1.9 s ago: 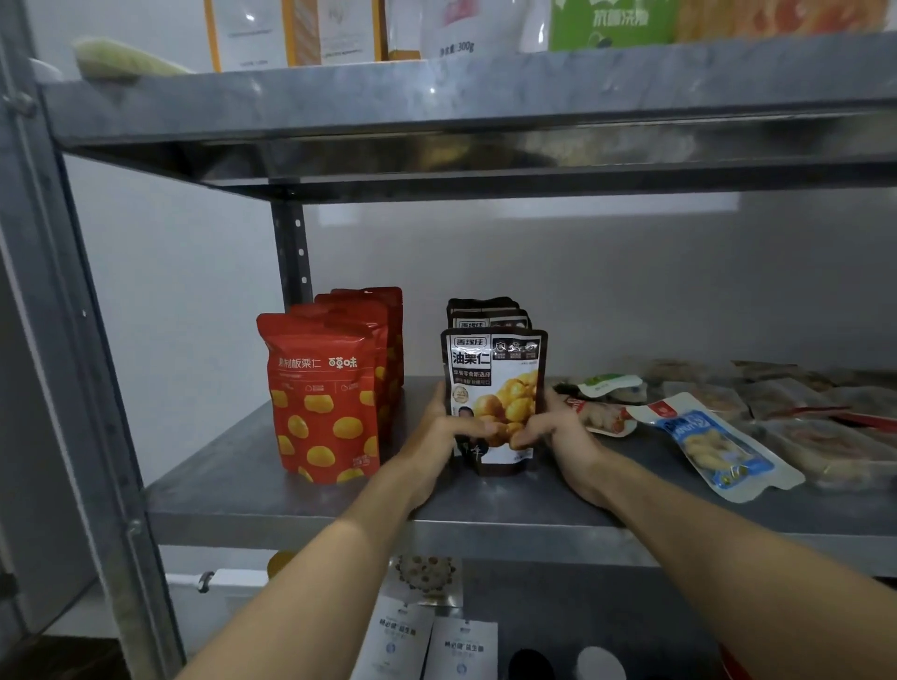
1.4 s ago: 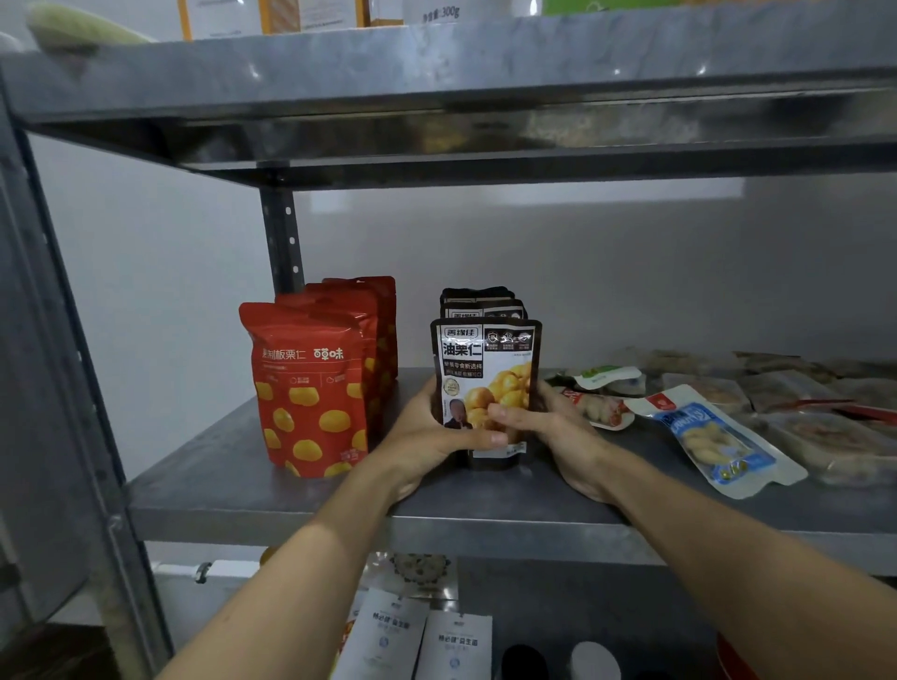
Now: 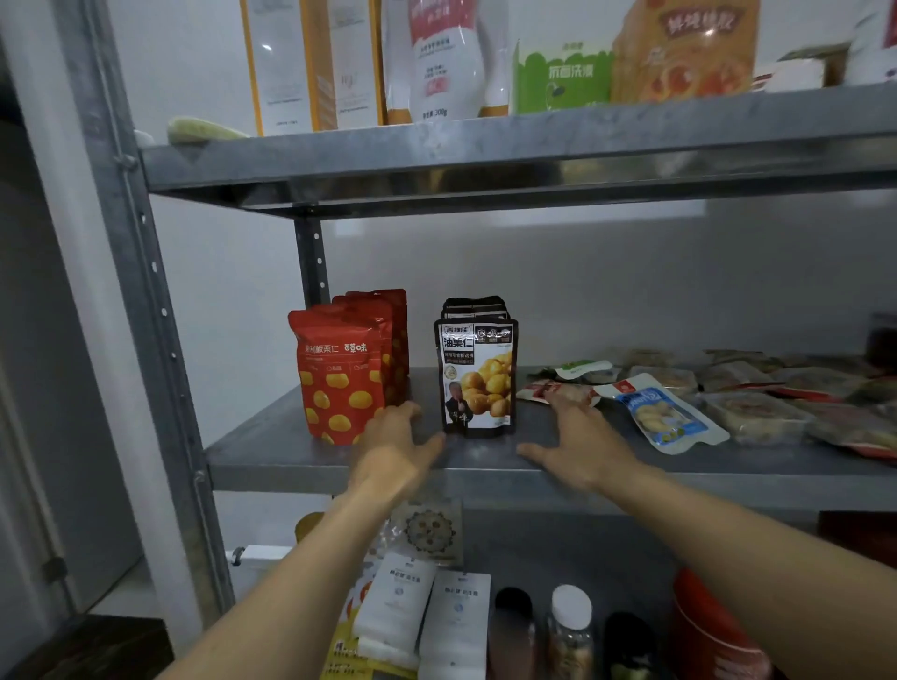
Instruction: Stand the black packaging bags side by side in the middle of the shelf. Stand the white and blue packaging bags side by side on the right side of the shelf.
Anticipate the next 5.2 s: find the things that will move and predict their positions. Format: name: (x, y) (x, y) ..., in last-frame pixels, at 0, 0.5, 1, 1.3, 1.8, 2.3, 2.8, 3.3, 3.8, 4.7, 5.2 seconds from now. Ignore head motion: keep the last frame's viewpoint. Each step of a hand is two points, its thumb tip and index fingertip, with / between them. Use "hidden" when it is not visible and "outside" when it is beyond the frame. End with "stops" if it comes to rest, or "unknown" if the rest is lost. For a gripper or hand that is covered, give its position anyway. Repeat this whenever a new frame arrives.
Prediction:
green and white peanut packet: (582, 369) (582, 369) (582, 369) (582, 369) (581, 370) (582, 327) (594, 317) (609, 318) (623, 317) (613, 321) (620, 320)
blue and white peanut packet: hidden hidden hidden hidden (610, 373) (610, 373) (610, 373) (610, 373) (610, 372) (589, 326) (596, 327)
left hand: (443, 432)/(420, 406) (542, 484)/(526, 433) (629, 424)/(610, 391) (591, 372)/(572, 361) (564, 353)/(552, 357) (577, 339)/(552, 319) (591, 339)/(577, 327) (576, 328)/(585, 332) (589, 359)/(569, 366) (574, 350)/(573, 336) (594, 358)/(582, 338)
right hand: (514, 442)/(544, 386) (568, 478)/(585, 439) (621, 408)/(631, 385) (618, 367)/(626, 352) (588, 346)/(597, 359) (584, 341)/(593, 336) (600, 332)/(609, 323) (616, 333)/(623, 322) (627, 334)/(635, 323) (616, 335)/(623, 327) (625, 335)/(632, 327)

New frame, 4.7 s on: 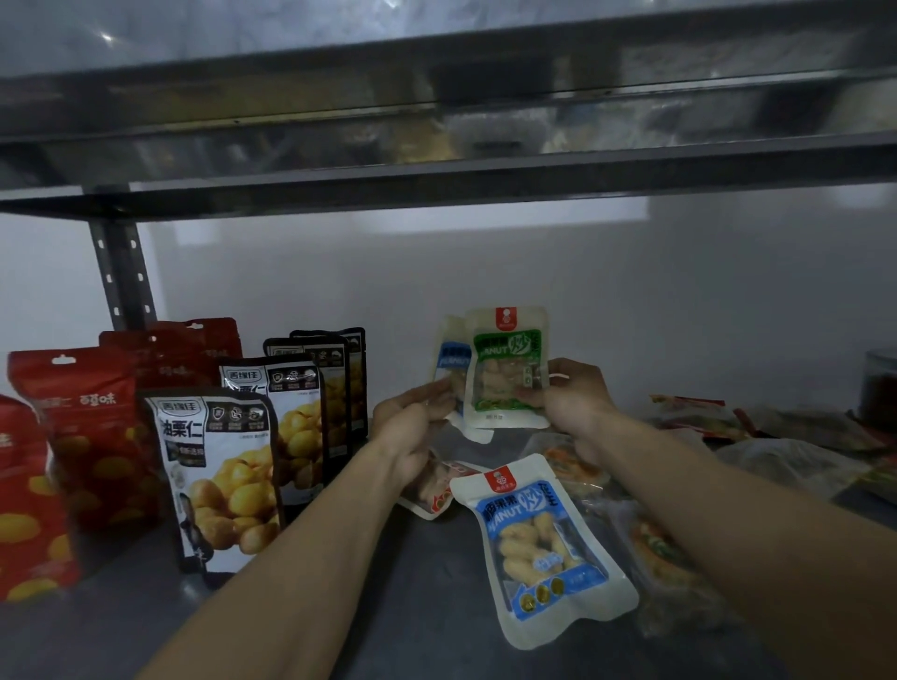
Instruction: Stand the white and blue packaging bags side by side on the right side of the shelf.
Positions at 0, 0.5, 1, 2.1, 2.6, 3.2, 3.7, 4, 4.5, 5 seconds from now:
green and white peanut packet: (507, 367) (516, 366) (513, 382) (513, 384) (516, 386) (511, 391) (501, 384) (510, 376) (453, 372) (485, 343)
red and white peanut packet: (435, 489) (435, 489) (435, 489) (435, 489) (435, 489) (416, 493) (406, 457) (411, 443) (439, 422) (466, 398)
blue and white peanut packet: (460, 379) (467, 383) (463, 409) (463, 425) (451, 430) (451, 430) hidden hidden hidden hidden
left hand: (451, 409)/(452, 388) (473, 424)/(462, 392) (460, 417)/(450, 411) (451, 421)/(443, 449) (449, 422)/(433, 425) (467, 458)/(416, 435) (481, 452)/(442, 359) (484, 446)/(439, 344) (509, 438)/(476, 344) (439, 373)/(404, 355)
right hand: (509, 388)/(524, 375) (521, 389)/(535, 375) (517, 404)/(529, 390) (516, 404)/(530, 391) (520, 407)/(534, 394) (514, 408)/(533, 398) (508, 413)/(516, 394) (518, 402)/(522, 383) (467, 429)/(463, 406) (476, 387)/(483, 373)

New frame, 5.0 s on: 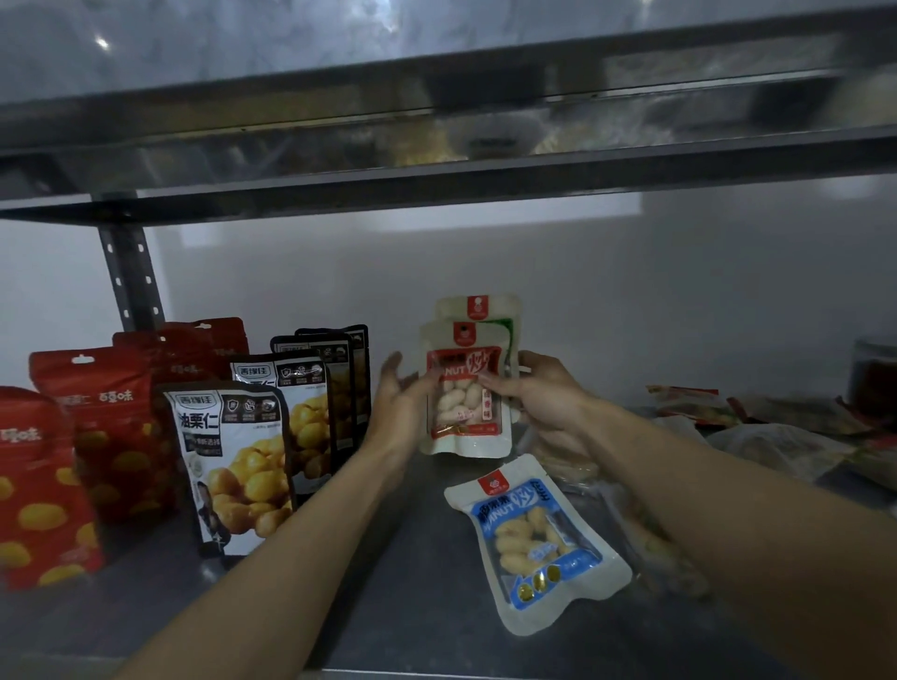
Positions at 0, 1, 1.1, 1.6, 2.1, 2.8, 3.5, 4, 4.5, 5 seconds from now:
green and white peanut packet: (484, 336) (520, 335) (526, 333) (539, 335) (530, 345) (451, 387) (446, 400) stops
red and white peanut packet: (465, 388) (513, 373) (518, 371) (531, 369) (521, 369) (455, 409) (447, 411) stops
blue and white peanut packet: hidden (456, 415) (460, 415) (473, 425) (429, 391) (440, 434) (449, 443) stops
left hand: (439, 366)/(405, 350) (462, 418)/(441, 405) (460, 426)/(452, 418) (447, 442)/(452, 437) (409, 455)/(412, 442) (424, 466)/(430, 465) (442, 467)/(458, 451) (450, 451)/(451, 454) (427, 457)/(436, 449) (420, 456)/(432, 432)
right hand: (475, 379)/(482, 366) (512, 375)/(518, 359) (516, 373)/(522, 357) (524, 371)/(534, 356) (521, 366)/(533, 357) (463, 408)/(465, 405) (474, 390)/(486, 401) (455, 424)/(471, 413) (439, 438)/(467, 437) (436, 439)/(464, 423)

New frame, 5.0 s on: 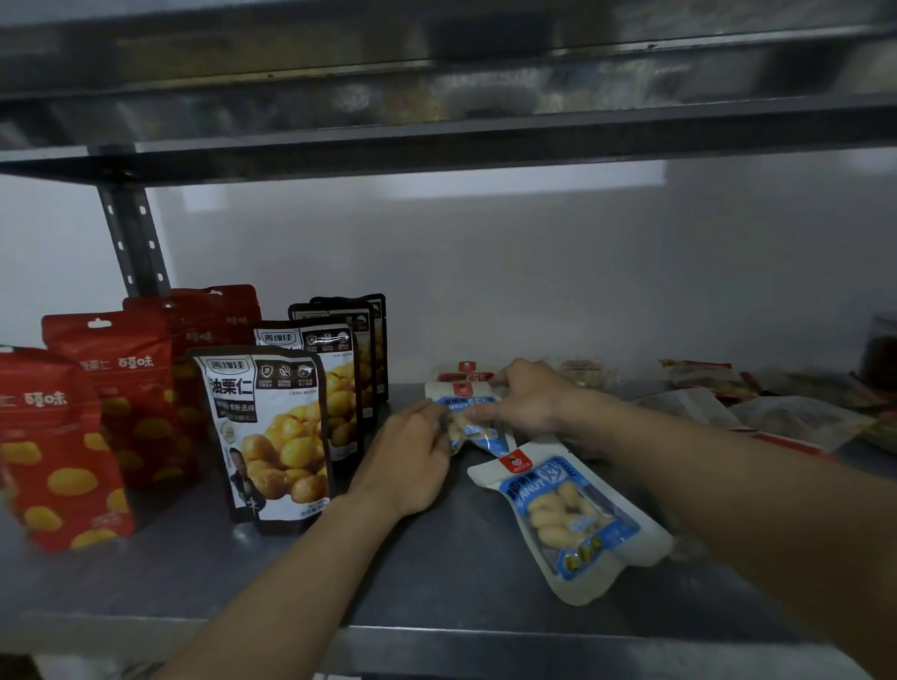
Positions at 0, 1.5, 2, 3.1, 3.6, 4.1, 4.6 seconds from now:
blue and white peanut packet: (566, 517) (472, 482) (476, 485) (475, 487) (470, 489) (468, 492) (479, 499)
left hand: (446, 426)/(456, 402) (472, 480)/(453, 435) (479, 479)/(456, 431) (434, 387)/(457, 404) (418, 375)/(462, 402) (451, 393)/(449, 399) (467, 436)/(455, 394)
right hand: (462, 409)/(486, 394) (461, 469)/(484, 448) (473, 469)/(504, 444) (465, 457)/(472, 459) (456, 457)/(468, 457) (460, 449)/(467, 458) (494, 457)/(517, 400)

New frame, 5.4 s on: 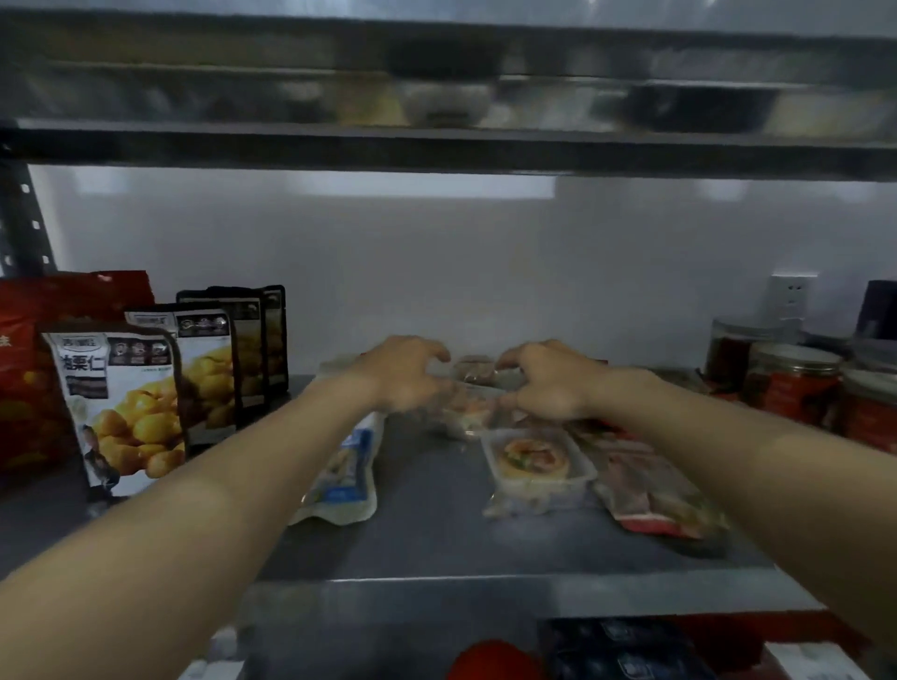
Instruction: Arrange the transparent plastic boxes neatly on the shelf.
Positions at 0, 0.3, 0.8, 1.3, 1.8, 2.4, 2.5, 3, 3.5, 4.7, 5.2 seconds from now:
clear plastic pastry box: (467, 409) (467, 409) (467, 409) (467, 409) (459, 409) (474, 407) (474, 408) (478, 403) hidden (483, 396) (483, 396)
clear plastic pastry box: (535, 464) (535, 464) (535, 464) (535, 464) (535, 464) (535, 464) (535, 464) (535, 464) (535, 459) (495, 476) (483, 455)
left hand: (458, 380)/(449, 353) (478, 366)/(470, 346) (480, 368)/(477, 357) (467, 378)/(466, 370) (476, 405)/(456, 366) (478, 421)/(468, 390) (479, 420)/(466, 389) (474, 415)/(459, 373) (541, 459)/(533, 418) (506, 409)/(511, 406) (469, 512)/(453, 409)
right hand: (480, 394)/(499, 369) (485, 358)/(494, 346) (481, 376)/(481, 373) (474, 378)/(475, 379) (462, 377)/(480, 363) (482, 399)/(491, 375) (482, 398)/(496, 380) (495, 385)/(508, 374) (537, 475)/(533, 418) (494, 520)/(495, 462) (477, 507)/(478, 415)

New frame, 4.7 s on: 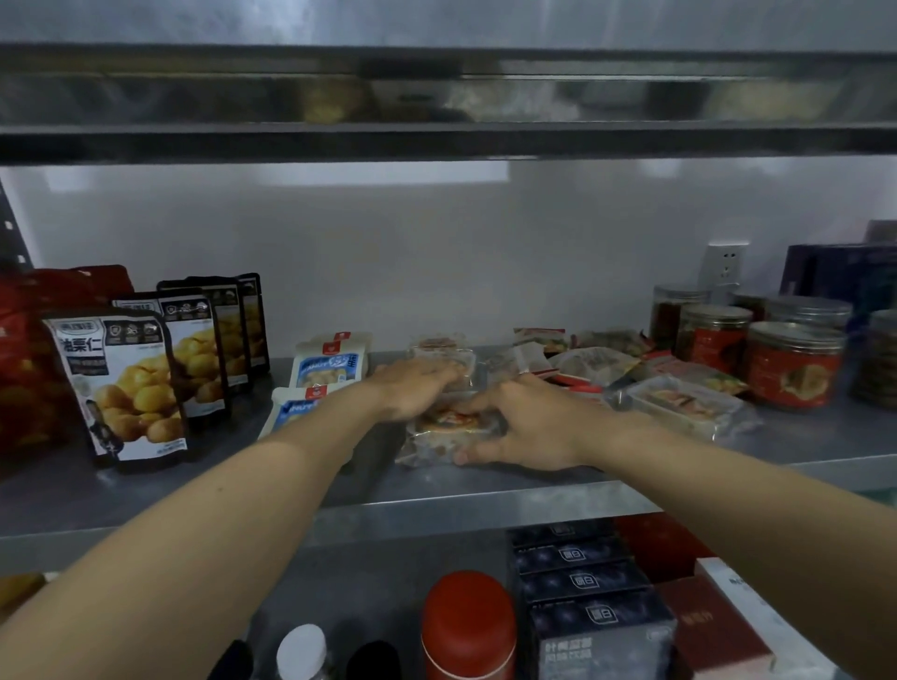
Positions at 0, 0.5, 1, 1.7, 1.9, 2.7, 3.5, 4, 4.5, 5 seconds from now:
clear plastic pastry box: (451, 423) (440, 406) (448, 400) (460, 400) (463, 400) hidden (464, 394) stops
clear plastic pastry box: (685, 407) (685, 407) (685, 407) (685, 407) (685, 407) (685, 407) (701, 395) (631, 357) (478, 448) (472, 470)
left hand: (462, 369)/(469, 369) (428, 451)/(418, 373) (443, 446)/(425, 373) (474, 426)/(461, 371) (475, 431)/(464, 369) (553, 393)/(530, 340) (687, 417)/(656, 359) (602, 393)/(577, 316) (461, 486)/(463, 411) (452, 517)/(458, 426)
right hand: (447, 453)/(452, 413) (434, 446)/(437, 376) (449, 441)/(444, 382) (497, 379)/(504, 366) (512, 385)/(523, 387) (604, 371)/(603, 337) (691, 436)/(683, 405) (613, 379)/(616, 352) (448, 463)/(480, 447) (428, 482)/(497, 450)

